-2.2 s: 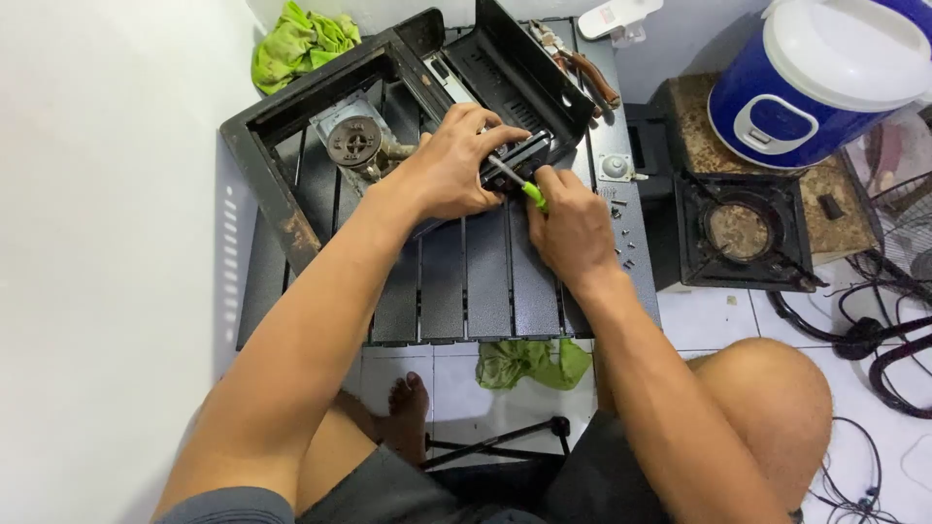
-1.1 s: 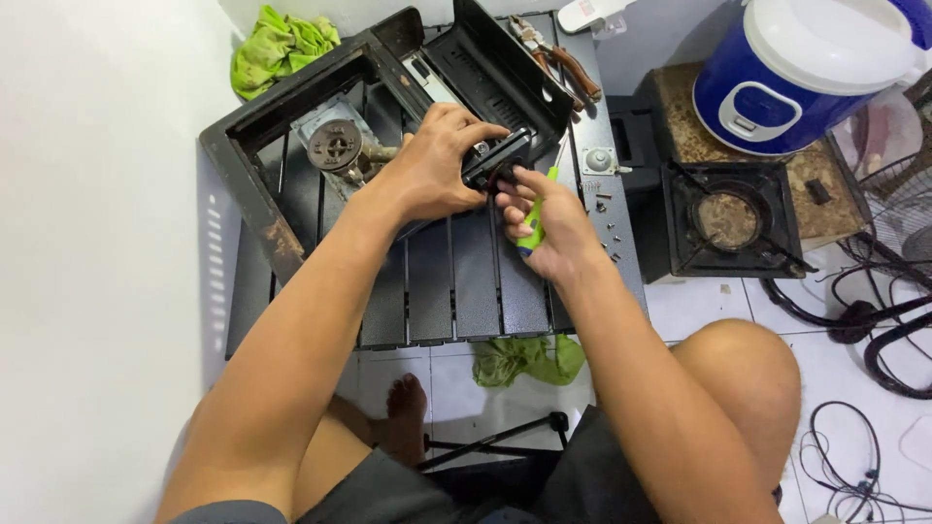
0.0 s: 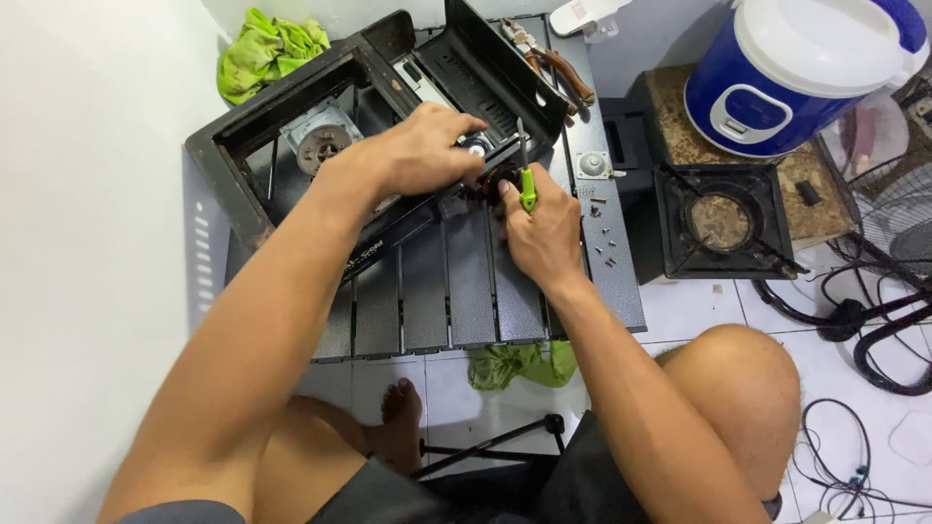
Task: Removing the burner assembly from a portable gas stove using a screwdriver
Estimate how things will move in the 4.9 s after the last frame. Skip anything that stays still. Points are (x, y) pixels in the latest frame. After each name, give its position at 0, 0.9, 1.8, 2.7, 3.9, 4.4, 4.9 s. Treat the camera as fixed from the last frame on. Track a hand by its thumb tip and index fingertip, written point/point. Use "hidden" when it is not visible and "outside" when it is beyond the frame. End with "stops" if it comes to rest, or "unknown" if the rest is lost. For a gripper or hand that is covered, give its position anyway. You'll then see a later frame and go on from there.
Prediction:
green-handled screwdriver: (527, 183) (544, 191) (546, 200) (542, 197) (539, 192) (524, 204) (556, 207)
left hand: (481, 169)/(483, 122) (488, 115)/(480, 129) (480, 111)/(478, 128) (474, 108)/(470, 135) (472, 114)/(466, 134) (473, 113)/(467, 137) (477, 108)/(472, 137)
right hand: (504, 184)/(521, 202) (508, 187)/(517, 192) (506, 187)/(513, 194) (502, 191)/(511, 198) (500, 192)/(507, 196) (495, 198)/(503, 198) (517, 201)/(518, 198)

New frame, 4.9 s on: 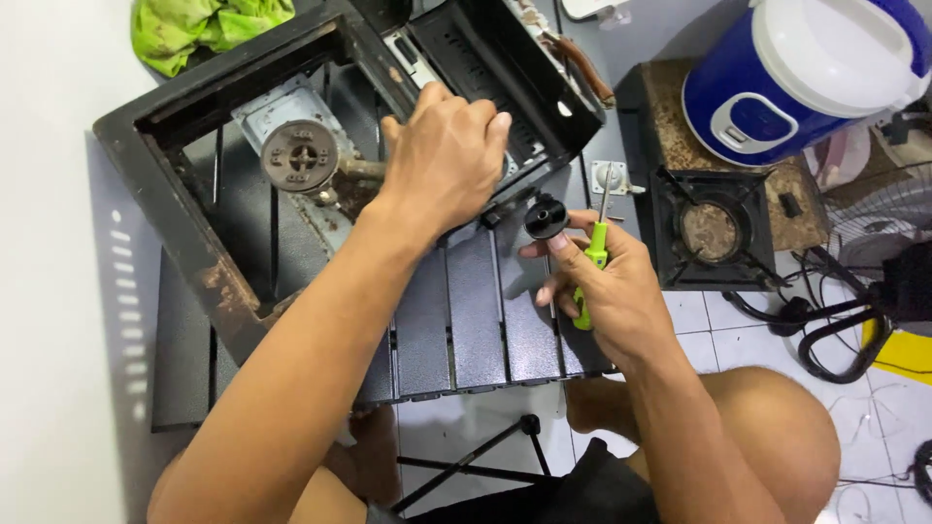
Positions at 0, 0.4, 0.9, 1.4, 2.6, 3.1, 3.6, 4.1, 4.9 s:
green-handled screwdriver: (597, 245) (645, 259) (642, 312) (646, 295) (694, 245) (668, 266) (710, 260) (716, 256) (607, 166)
black control knob: (545, 218) (573, 226) (555, 288) (549, 288) (589, 237) (598, 280) (609, 286) (606, 274) (602, 277)
left hand: (504, 115)/(488, 147) (559, 113)/(543, 128) (586, 277)/(577, 274) (583, 267)/(578, 275) (613, 257)/(612, 265) (606, 292)/(592, 282) (628, 298)/(602, 294) (624, 305)/(607, 308) (515, 153)/(491, 153)
right hand: (551, 236)/(547, 228) (600, 249)/(596, 244) (606, 304)/(577, 299) (609, 302)/(592, 289) (646, 254)/(638, 232) (642, 284)/(634, 276) (687, 269)/(671, 260) (690, 259)/(672, 256) (579, 185)/(561, 153)

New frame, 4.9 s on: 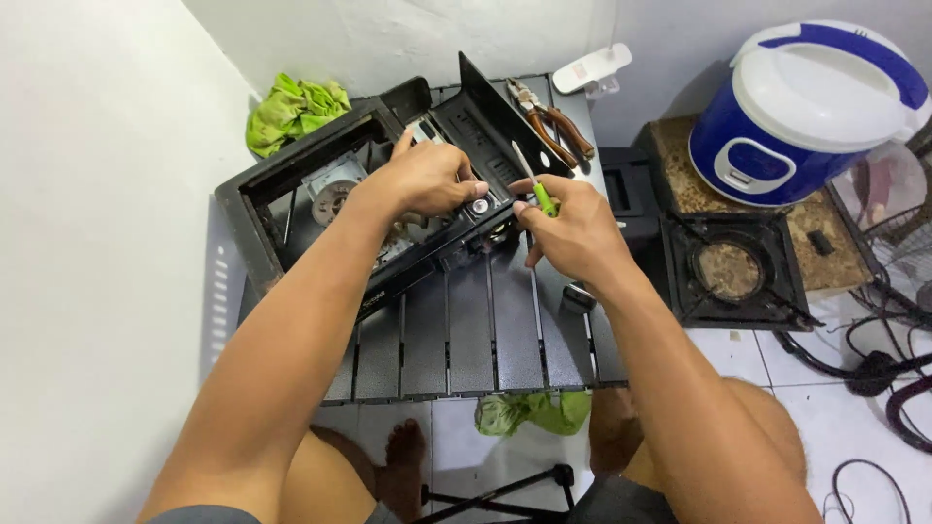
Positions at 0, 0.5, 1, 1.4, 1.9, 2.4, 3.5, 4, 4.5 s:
green-handled screwdriver: (542, 196) (530, 186) (518, 182) (506, 172) (504, 170) (495, 171) (487, 168) (472, 172) (474, 170)
black portable gas stove: (382, 194) (383, 195) (384, 201) (382, 200) (378, 201) (380, 201) (376, 200) (354, 203) (368, 210)
left hand: (486, 193)/(473, 196) (482, 179)/(477, 180) (453, 247)/(435, 229) (431, 271)/(432, 231) (425, 240)/(427, 238) (412, 222)/(417, 202) (396, 240)/(411, 254) (373, 248)/(389, 234) (407, 278)/(405, 248)
right hand: (517, 210)/(509, 189) (499, 196)/(503, 194) (486, 202)/(490, 197) (470, 201)/(478, 196) (489, 196)/(488, 193) (472, 198)/(475, 190) (463, 180)/(463, 173) (442, 187)/(450, 191) (446, 189)/(449, 185)

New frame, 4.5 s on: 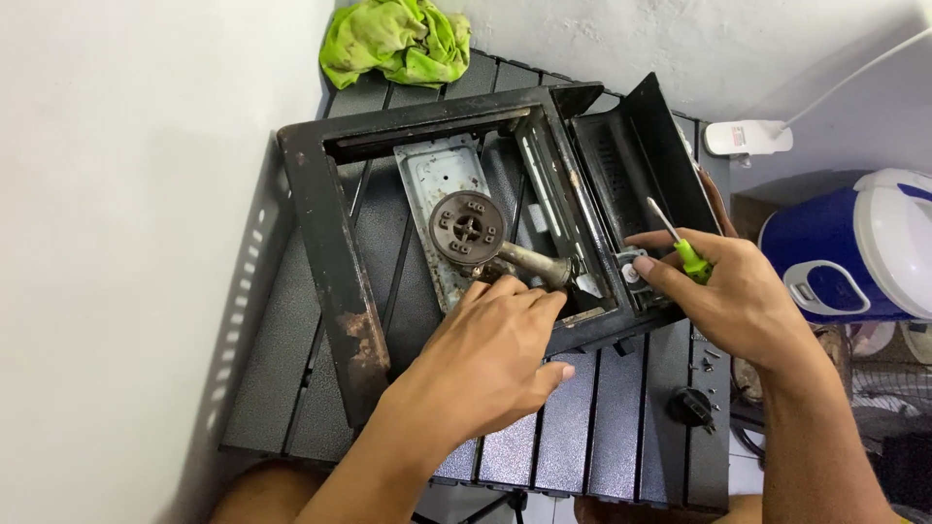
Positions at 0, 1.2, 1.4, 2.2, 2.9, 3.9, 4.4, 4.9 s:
green-handled screwdriver: (687, 258) (660, 234) (653, 234) (651, 249) (653, 238) (645, 240) (657, 254) (637, 243)
left hand: (570, 373)/(557, 318) (522, 363)/(537, 354) (521, 358)/(532, 359) (523, 357)/(531, 360) (523, 355)/(530, 361) (527, 351)/(526, 363) (536, 373)/(543, 328) (530, 356)/(546, 331)
right hand: (638, 263)/(626, 250) (611, 250)/(650, 259) (609, 247)/(622, 242) (619, 268)/(612, 262) (630, 272)/(611, 259) (618, 271)/(630, 275) (625, 300)/(627, 256) (631, 297)/(616, 248)

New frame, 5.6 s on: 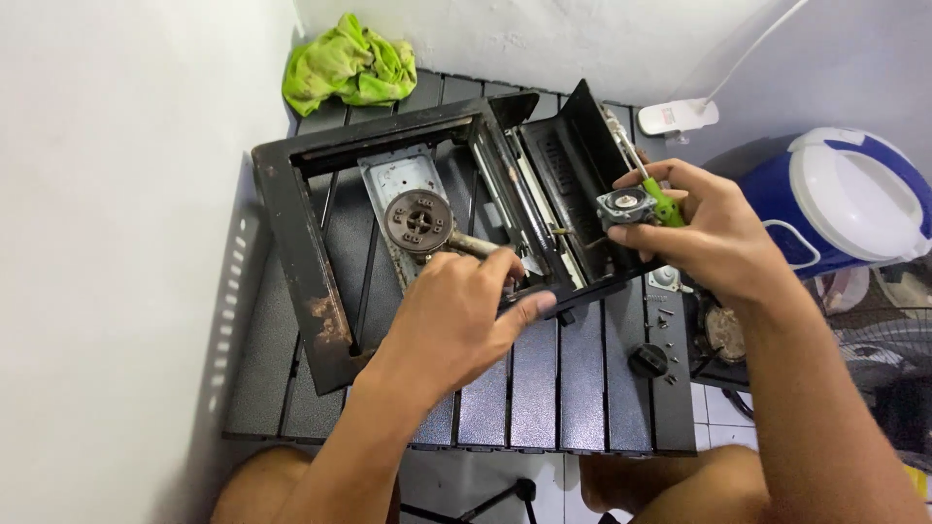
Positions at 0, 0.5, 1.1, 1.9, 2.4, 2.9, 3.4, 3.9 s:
green-handled screwdriver: (654, 192) (678, 277) (709, 338) (726, 336) (721, 358) (725, 341) (760, 360) (764, 354)
black portable gas stove: (449, 221) (480, 226) stops
metal gas regulator valve with copper tube: (626, 207) (637, 275) (654, 317) (691, 322) (673, 325) (674, 312) (677, 334) (666, 309)
left hand: (551, 303)/(516, 278) (613, 295)/(602, 265) (626, 299)/(635, 282) (694, 335)/(699, 307) (638, 300)/(640, 293) (684, 340)/(648, 262) (675, 346)/(660, 245) (649, 315)/(602, 221)
right hand: (615, 238)/(614, 189) (616, 314)/(634, 242) (676, 337)/(656, 280) (710, 317)/(672, 303) (719, 326)/(666, 313) (709, 323)/(675, 295) (717, 364)/(695, 329) (711, 349)/(697, 344)

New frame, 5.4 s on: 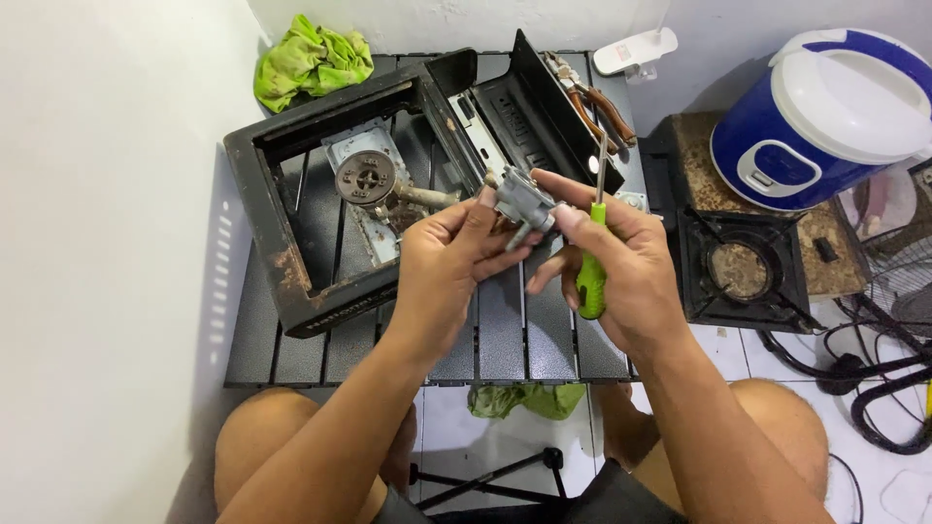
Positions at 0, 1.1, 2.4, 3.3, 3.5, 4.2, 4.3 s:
green-handled screwdriver: (596, 227) (584, 243) (598, 241) (588, 239) (590, 233) (531, 242) (518, 236)
metal gas regulator valve with copper tube: (524, 202) (537, 215) (554, 205) (534, 230) (505, 203) (441, 159) (443, 163)
left hand: (490, 197)/(521, 204) (501, 211)/(510, 204) (538, 246)/(537, 223) (546, 260)/(557, 191) (521, 232)/(527, 172) (432, 162)/(451, 127) (441, 168)/(460, 135)
right hand: (557, 214)/(532, 181) (576, 190)/(553, 238) (592, 190)/(547, 238) (566, 207)/(553, 264) (550, 242)/(523, 191) (519, 265)/(506, 240) (520, 257)/(510, 252)

